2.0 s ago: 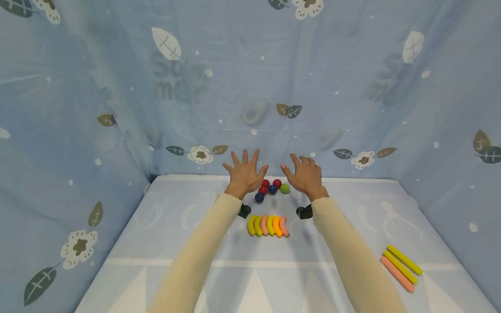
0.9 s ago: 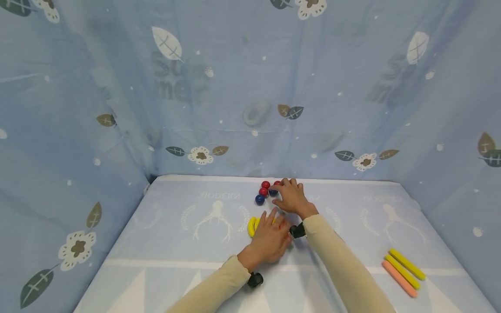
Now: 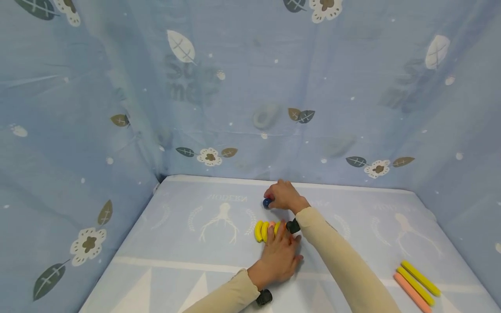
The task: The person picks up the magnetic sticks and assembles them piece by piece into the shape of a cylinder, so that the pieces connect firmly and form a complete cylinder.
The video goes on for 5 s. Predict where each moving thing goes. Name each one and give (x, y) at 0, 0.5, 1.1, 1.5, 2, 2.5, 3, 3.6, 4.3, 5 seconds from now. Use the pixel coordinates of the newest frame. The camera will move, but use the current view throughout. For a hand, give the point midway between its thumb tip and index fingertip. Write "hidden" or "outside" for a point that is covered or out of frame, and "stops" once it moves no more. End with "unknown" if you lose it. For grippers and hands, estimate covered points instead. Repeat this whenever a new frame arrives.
pink curved magnetic stick: hidden hidden (295, 249) (294, 251) (286, 263) (285, 265) (284, 267) (284, 268) (281, 269) (274, 268)
blue magnetic ball: (267, 203) (268, 206) (282, 208) (294, 222) (306, 242) (306, 256) (301, 262) (297, 265) (292, 264) (282, 260)
left hand: (299, 247) (298, 249) (301, 266) (294, 285) (279, 275) (280, 271) (279, 272) (279, 273) (281, 271) (273, 270)
right hand: (265, 203) (265, 210) (280, 212) (291, 225) (303, 245) (303, 260) (299, 266) (294, 269) (289, 266) (286, 242)

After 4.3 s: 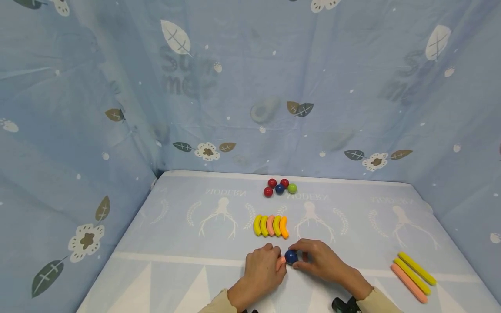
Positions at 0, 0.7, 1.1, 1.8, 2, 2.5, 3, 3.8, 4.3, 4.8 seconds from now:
pink curved magnetic stick: (280, 262) (273, 261) (272, 261) (272, 261) (272, 261) (271, 261) (270, 262) (271, 283) stops
blue magnetic ball: (291, 256) (282, 254) (280, 254) (280, 254) (280, 254) (278, 253) (277, 252) (275, 254) (271, 256) hidden
orange curved magnetic stick: (283, 227) (283, 227) (283, 228) (288, 234) (289, 234) (295, 238) (295, 243) (289, 245) (286, 246) (282, 246)
left hand: (280, 264) (272, 263) (271, 264) (271, 264) (271, 263) (270, 264) (269, 264) (267, 267) (268, 258) (275, 249)
right hand: (288, 259) (285, 235) (283, 224) (287, 233) (289, 235) (294, 240) (293, 247) (288, 249) (284, 248) (280, 248)

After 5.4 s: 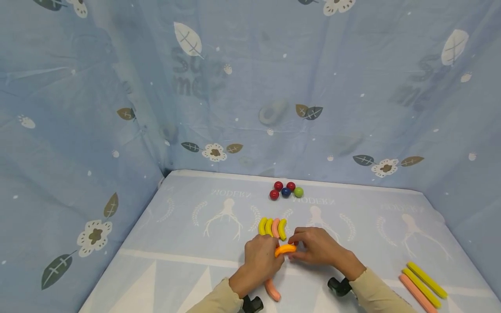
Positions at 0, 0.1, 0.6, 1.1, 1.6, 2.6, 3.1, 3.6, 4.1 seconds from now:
orange curved magnetic stick: (286, 249) (284, 248) (280, 249) (278, 250) (277, 252) stops
red magnetic ball: (274, 195) (274, 195) (274, 195) (274, 195) (274, 194) (277, 206) (285, 221) (293, 244) (290, 250)
left hand: (277, 254) (276, 254) (273, 256) (270, 258) stops
right hand: (287, 253) (288, 252) (287, 231) (282, 200) (271, 195) (272, 209) (280, 225) (288, 248) (285, 253)

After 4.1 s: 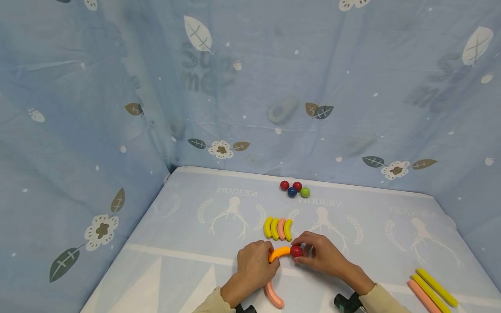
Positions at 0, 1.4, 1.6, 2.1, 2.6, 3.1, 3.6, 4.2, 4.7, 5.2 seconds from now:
pink curved magnetic stick: (272, 296) (273, 304) (273, 303) (272, 303) (272, 304) (273, 304) (275, 306) (282, 308) (290, 310) (290, 310)
blue magnetic ball: hidden (269, 284) (269, 284) (269, 284) (269, 284) (268, 284) (267, 284) (270, 288) (273, 294) (272, 298)
orange curved magnetic stick: (279, 252) (274, 257) (275, 257) (274, 257) (274, 258) (272, 258) (271, 257) (270, 260) (270, 263) (267, 289)
red magnetic ball: (297, 251) (288, 255) (288, 255) (289, 256) (288, 255) (285, 254) (282, 253) (281, 254) (279, 256) (276, 258)
yellow curved magnetic stick: (287, 230) (287, 230) (287, 230) (289, 234) (292, 237) (300, 242) (301, 250) (298, 252) (295, 251) (290, 251)
right hand: (291, 253) (287, 246) (289, 236) (288, 233) (293, 238) (299, 244) (300, 253) (296, 257) (292, 254) (287, 254)

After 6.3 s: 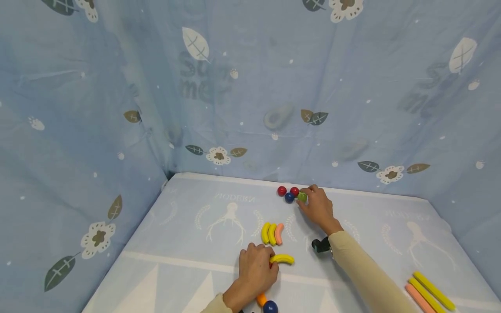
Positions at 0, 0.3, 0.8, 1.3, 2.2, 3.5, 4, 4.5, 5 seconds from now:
pink curved magnetic stick: hidden hidden hidden outside outside (306, 312) (304, 309) (302, 306) (300, 297)
blue magnetic ball: (270, 307) (270, 307) (269, 308) (270, 309) (272, 309) (276, 312) outside outside outside
yellow curved magnetic stick: (282, 258) (281, 259) (280, 261) (280, 260) (278, 258) (275, 261) stops
green magnetic ball: (302, 197) (301, 197) (303, 206) (300, 223) (296, 261) (292, 263) stops
right hand: (297, 198) (298, 198) (300, 206) (296, 225) (290, 263) (297, 282) unknown

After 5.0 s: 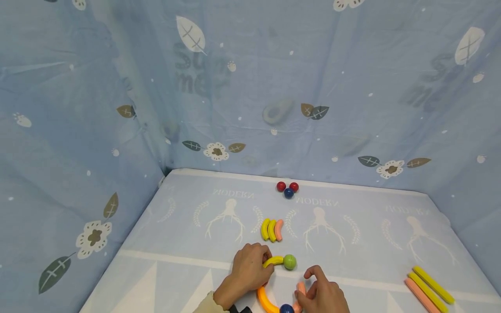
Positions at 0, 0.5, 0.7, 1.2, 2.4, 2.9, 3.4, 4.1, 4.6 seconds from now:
pink curved magnetic stick: (301, 294) (301, 286) (300, 283) (300, 282) (312, 267) stops
blue magnetic ball: (287, 310) (291, 306) (291, 306) (291, 305) (312, 287) stops
orange curved magnetic stick: (265, 302) (269, 302) (269, 301) (270, 302) (292, 291) stops
yellow curved magnetic stick: (273, 260) (273, 261) (274, 262) (274, 262) (285, 252) stops
green magnetic ball: (290, 262) (290, 263) (290, 264) (291, 266) (298, 252) stops
long straight pink magnetic stick: (422, 296) (422, 296) (422, 296) (422, 296) hidden (417, 290) (394, 274) (321, 240) (308, 241)
left hand: (270, 265) (270, 266) (270, 267) (272, 267) (278, 256) (276, 256) stops
right hand: (299, 287) (296, 279) (296, 278) (296, 277) (391, 266) (414, 292) (388, 268) (312, 246) (299, 246)

